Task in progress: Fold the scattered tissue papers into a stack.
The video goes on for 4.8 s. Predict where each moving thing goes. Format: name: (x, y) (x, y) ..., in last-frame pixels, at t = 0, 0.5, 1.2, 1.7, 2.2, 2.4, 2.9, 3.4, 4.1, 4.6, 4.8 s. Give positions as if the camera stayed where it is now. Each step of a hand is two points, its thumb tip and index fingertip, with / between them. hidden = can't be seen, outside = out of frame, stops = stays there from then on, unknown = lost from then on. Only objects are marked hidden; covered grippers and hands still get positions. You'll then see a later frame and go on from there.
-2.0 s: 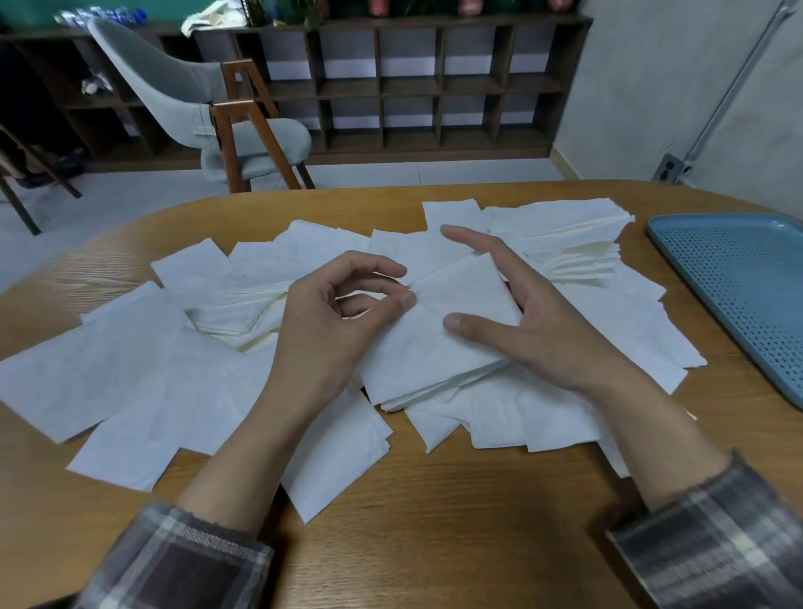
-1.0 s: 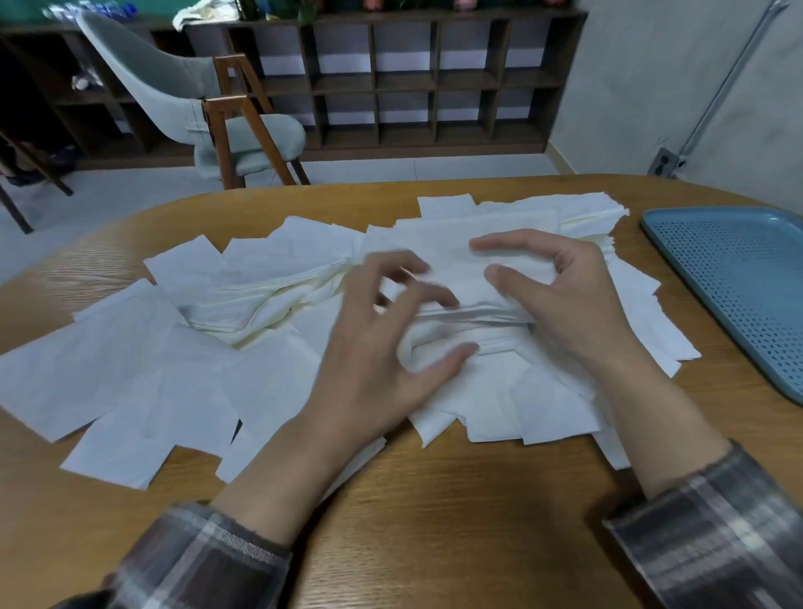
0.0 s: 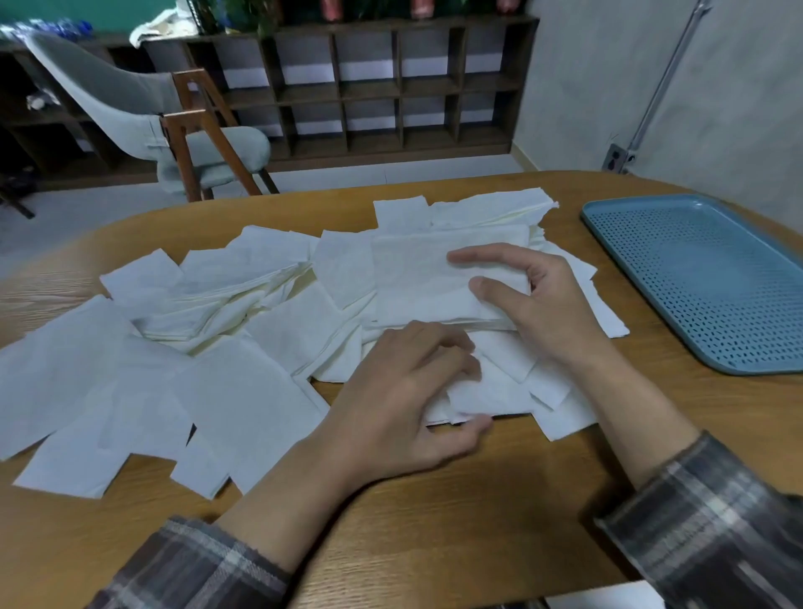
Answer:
stack of white tissues: (448, 279) (448, 281) (453, 262) (480, 307) (428, 343) (425, 344) (418, 328) (432, 302) (419, 312) (430, 310) (446, 279)
white tissue sheet: (477, 383) (472, 361) (417, 326) (404, 314) (401, 338) (401, 340) (409, 324) (425, 298) hidden hidden hidden
left hand: (480, 409)/(468, 371) (463, 374)/(469, 367) (395, 289)/(405, 292) (399, 303)/(397, 302) (416, 317)/(403, 284) (417, 316)/(402, 284) (421, 306)/(372, 245) (385, 282)/(388, 266) (388, 288)/(373, 238) (403, 304)/(372, 242) (461, 374)/(444, 327)
right hand: (475, 283)/(454, 261) (474, 288)/(454, 266) (458, 293)/(440, 278) (458, 276)/(458, 278) (427, 320)/(424, 232) (416, 327)/(423, 226) (433, 294)/(448, 206) (458, 278)/(481, 200) (445, 317)/(426, 295) (448, 302)/(433, 274) (467, 280)/(455, 248)

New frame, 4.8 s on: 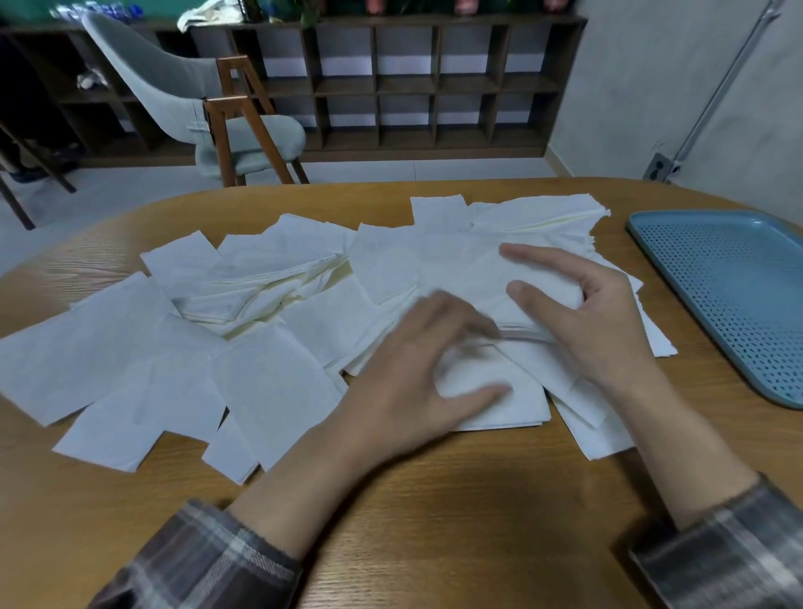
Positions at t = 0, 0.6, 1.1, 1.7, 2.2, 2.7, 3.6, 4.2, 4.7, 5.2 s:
stack of white tissues: (492, 283) (488, 286) (486, 288) (486, 286) (495, 255) (482, 278) (475, 317) (463, 305) (484, 294) (480, 303)
white tissue sheet: (496, 383) (494, 390) (511, 389) (501, 392) (474, 322) (469, 340) (475, 314) hidden hidden hidden
left hand: (502, 382)/(488, 332) (485, 359)/(486, 355) (478, 391)/(552, 377) (493, 367)/(494, 361) (426, 282)/(433, 277) (444, 307)/(443, 290) (392, 258)/(390, 258) (424, 289)/(398, 245) (513, 412)/(505, 375) (515, 416)/(516, 386)
right hand: (513, 285)/(504, 252) (511, 288)/(499, 256) (509, 289)/(497, 257) (511, 288)/(499, 257) (534, 255)/(494, 264) (491, 296)/(483, 290) (491, 288)/(513, 208) (531, 311)/(498, 230) (505, 299)/(493, 270) (502, 302)/(487, 274)

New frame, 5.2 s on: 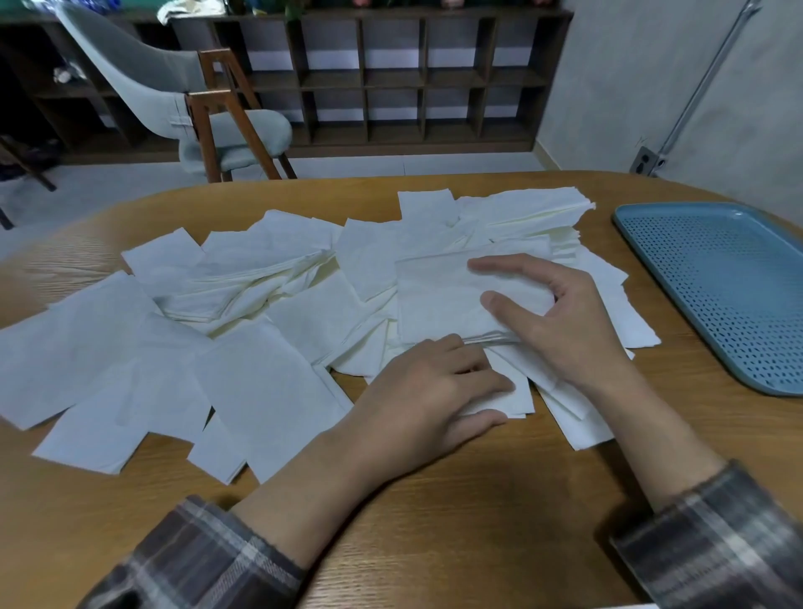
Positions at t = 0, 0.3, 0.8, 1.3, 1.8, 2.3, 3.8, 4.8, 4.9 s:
stack of white tissues: (467, 296) (464, 297) (465, 297) (466, 298) (469, 292) (470, 271) (453, 297) (474, 282) (475, 282)
white tissue sheet: (504, 392) (506, 389) (507, 391) (506, 401) (461, 373) (449, 354) (453, 295) hidden hidden
white tissue sheet: hidden hidden hidden hidden (489, 407) (489, 407) (489, 407) (461, 369) (462, 371)
left hand: (502, 408)/(503, 379) (491, 396)/(501, 386) (498, 401)/(507, 385) (494, 399)/(513, 389) (471, 374)/(475, 373) (416, 316)/(413, 318) (424, 290)/(398, 243) (461, 374)/(502, 341) (459, 372)/(490, 356)
right hand: (489, 295)/(473, 267) (488, 293)/(472, 267) (488, 294)/(472, 268) (487, 295)/(472, 269) (491, 291)/(475, 265) (509, 268)/(480, 265) (482, 294)/(500, 207) (497, 287)/(483, 264) (499, 286)/(485, 263)

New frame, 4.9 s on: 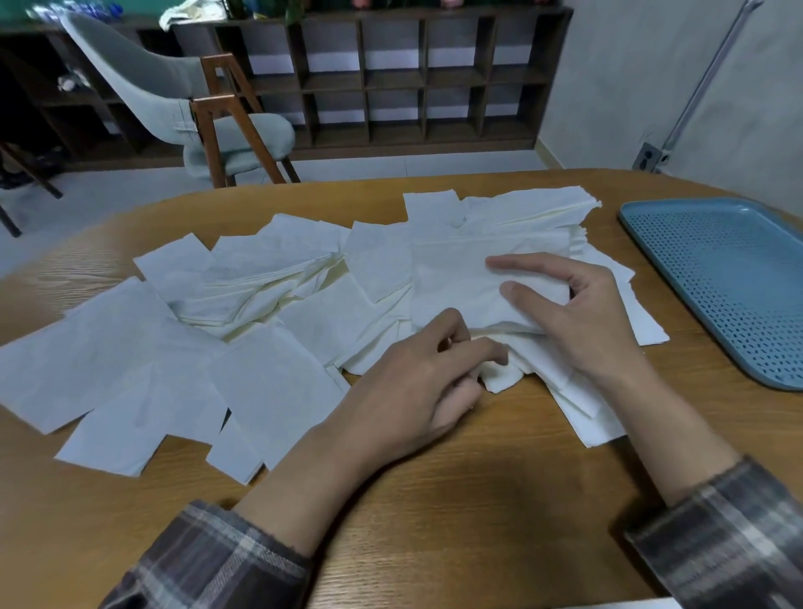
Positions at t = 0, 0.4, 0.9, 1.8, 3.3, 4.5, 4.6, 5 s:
stack of white tissues: (484, 283) (488, 276) (484, 267) (479, 297) (481, 280) (493, 271) (519, 306) (475, 304)
white tissue sheet: (474, 370) (452, 367) (468, 312) (477, 295) hidden hidden hidden hidden
white tissue sheet: hidden hidden (441, 383) (441, 383) (446, 371) (452, 324) (450, 313) (455, 309)
left hand: (471, 372)/(501, 356) (452, 348)/(464, 345) (440, 299)/(438, 284) (418, 266)/(395, 236) (446, 357)/(459, 359) (418, 290)/(415, 298) (411, 288)/(416, 286) (428, 300)/(430, 289)
right hand: (508, 286)/(494, 263) (516, 285)/(498, 256) (510, 261)/(478, 264) (507, 289)/(534, 191) (507, 289)/(491, 264) (527, 252)/(480, 271) (494, 280)/(475, 285) (484, 305)/(477, 254)

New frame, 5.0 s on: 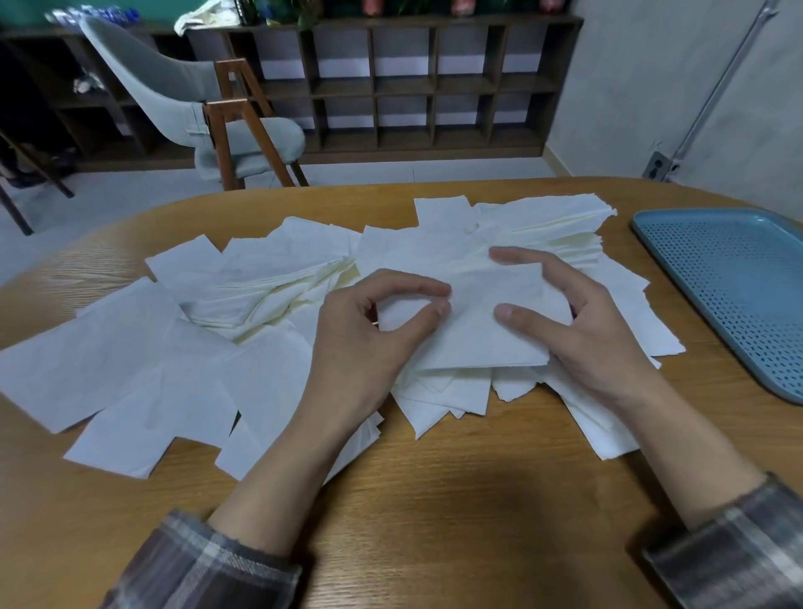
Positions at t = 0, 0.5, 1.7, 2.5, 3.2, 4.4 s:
stack of white tissues: (489, 311) (473, 321) (494, 287) (502, 285) (498, 292) (475, 322)
white tissue sheet: (452, 390) (452, 390) (460, 381) (469, 358) (485, 311) (475, 318)
left hand: (442, 307)/(445, 295) (455, 311)/(452, 293) (483, 379)/(473, 372) (456, 345)/(481, 348) (442, 302)/(446, 271) (457, 308)/(456, 284)
right hand: (498, 312)/(492, 261) (491, 319)/(505, 226) (517, 298)/(503, 273) (519, 296)/(503, 272) (538, 277)/(495, 285) (494, 313)/(499, 235)

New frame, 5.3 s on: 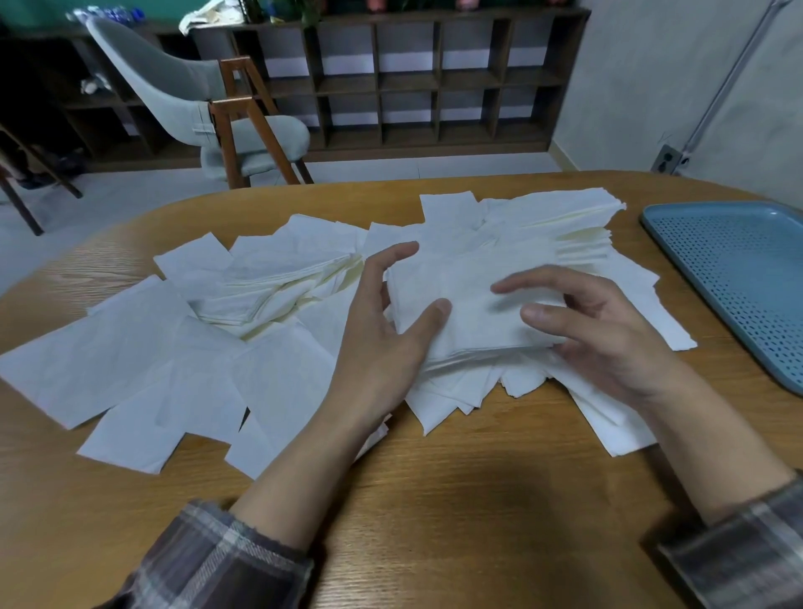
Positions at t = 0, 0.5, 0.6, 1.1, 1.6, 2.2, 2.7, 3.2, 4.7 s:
stack of white tissues: (474, 301) (515, 273) (515, 273) (513, 274) (504, 276) (506, 303) (478, 316) (480, 289) (513, 248)
white tissue sheet: (462, 383) (462, 383) (462, 383) (480, 367) (493, 326) (477, 319) (480, 311) (482, 285) hidden
white tissue sheet: hidden hidden hidden hidden hidden (456, 386) (456, 386) (456, 386) (477, 310)
left hand: (446, 297)/(421, 242) (496, 383)/(475, 359) (496, 385)/(473, 366) (467, 357)/(473, 370) (453, 298)/(456, 301) (439, 305)/(456, 289) (460, 308)/(460, 277) (446, 289)/(411, 236) (430, 273)/(430, 269)
right hand: (514, 319)/(497, 288) (534, 283)/(526, 264) (534, 284)/(524, 264) (533, 285)/(522, 267) (528, 293)/(512, 270) (506, 300)/(491, 282) (498, 306)/(510, 223) (517, 297)/(528, 222) (544, 261)/(519, 263)

